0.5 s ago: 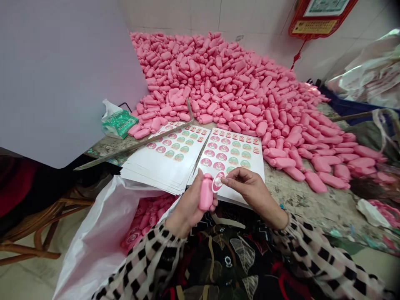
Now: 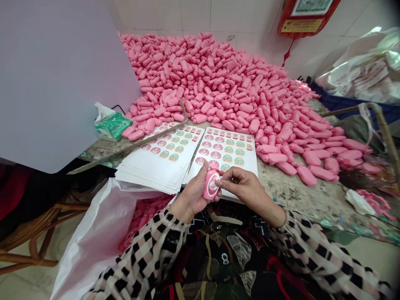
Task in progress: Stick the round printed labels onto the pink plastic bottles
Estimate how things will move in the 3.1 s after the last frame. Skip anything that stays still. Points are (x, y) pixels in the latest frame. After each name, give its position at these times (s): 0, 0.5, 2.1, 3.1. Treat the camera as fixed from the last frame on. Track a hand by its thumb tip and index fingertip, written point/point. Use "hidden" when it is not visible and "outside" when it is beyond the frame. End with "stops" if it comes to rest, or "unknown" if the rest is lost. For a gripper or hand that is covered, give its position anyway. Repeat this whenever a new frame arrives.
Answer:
left hand: (207, 162)/(221, 174) (207, 162)/(221, 174) (139, 199)/(131, 191) (195, 181)/(186, 178)
right hand: (218, 182)/(222, 184) (218, 182)/(221, 184) (280, 162)/(276, 154) (267, 179)/(264, 173)

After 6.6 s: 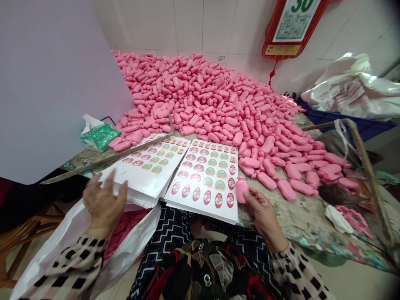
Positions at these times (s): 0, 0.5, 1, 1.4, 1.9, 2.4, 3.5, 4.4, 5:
pink plastic bottle: (242, 190) (230, 192) (214, 181) hidden hidden hidden hidden hidden hidden
left hand: (128, 184)/(116, 173) (204, 193)/(205, 181) (222, 185)/(219, 184) (231, 176)/(230, 170) (232, 179)/(232, 170) (232, 179)/(231, 169) (231, 179)/(232, 168) (231, 180)/(231, 168) (231, 179)/(230, 163)
right hand: (245, 194)/(245, 187) (234, 196)/(232, 189) (246, 175)/(242, 174) (241, 168)/(240, 169) (241, 168)/(240, 170) (240, 169)/(239, 172) (240, 166)/(239, 167) (238, 164)/(237, 165) (238, 164)/(237, 164)

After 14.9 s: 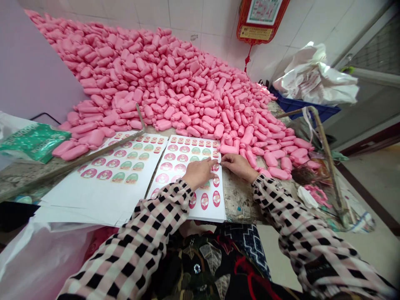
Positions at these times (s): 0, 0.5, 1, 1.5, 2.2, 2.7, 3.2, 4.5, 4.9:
pink plastic bottle: hidden hidden hidden (201, 165) (198, 190) stops
oval pink printed label: (216, 167) (215, 166) (217, 165) (218, 171) (200, 191) stops
right hand: (222, 163)/(221, 164) (218, 163)/(222, 166) (222, 160)/(225, 163) (222, 171)/(225, 173) (206, 189)/(210, 190) stops

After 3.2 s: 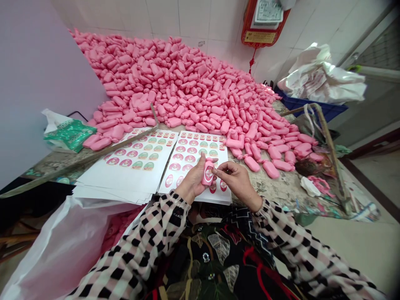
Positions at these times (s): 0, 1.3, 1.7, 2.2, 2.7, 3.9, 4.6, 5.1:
pink plastic bottle: (208, 173) (208, 174) (209, 174) (210, 173) (212, 175) (216, 179) (161, 200) hidden
oval pink printed label: (209, 173) (209, 175) (210, 175) (211, 174) (213, 174) (216, 179) (161, 199) hidden
left hand: (202, 153)/(218, 159) (202, 153)/(219, 160) (201, 153)/(219, 160) (203, 152)/(218, 160) (223, 175)/(219, 166) (222, 171)/(222, 176) (176, 201)/(168, 187) unknown
right hand: (215, 170)/(217, 172) (215, 171)/(217, 173) (216, 171)/(217, 172) (216, 172)/(217, 173) (218, 174)/(220, 177) (229, 169)/(233, 172) (236, 173)/(239, 175) (262, 163)/(262, 166)

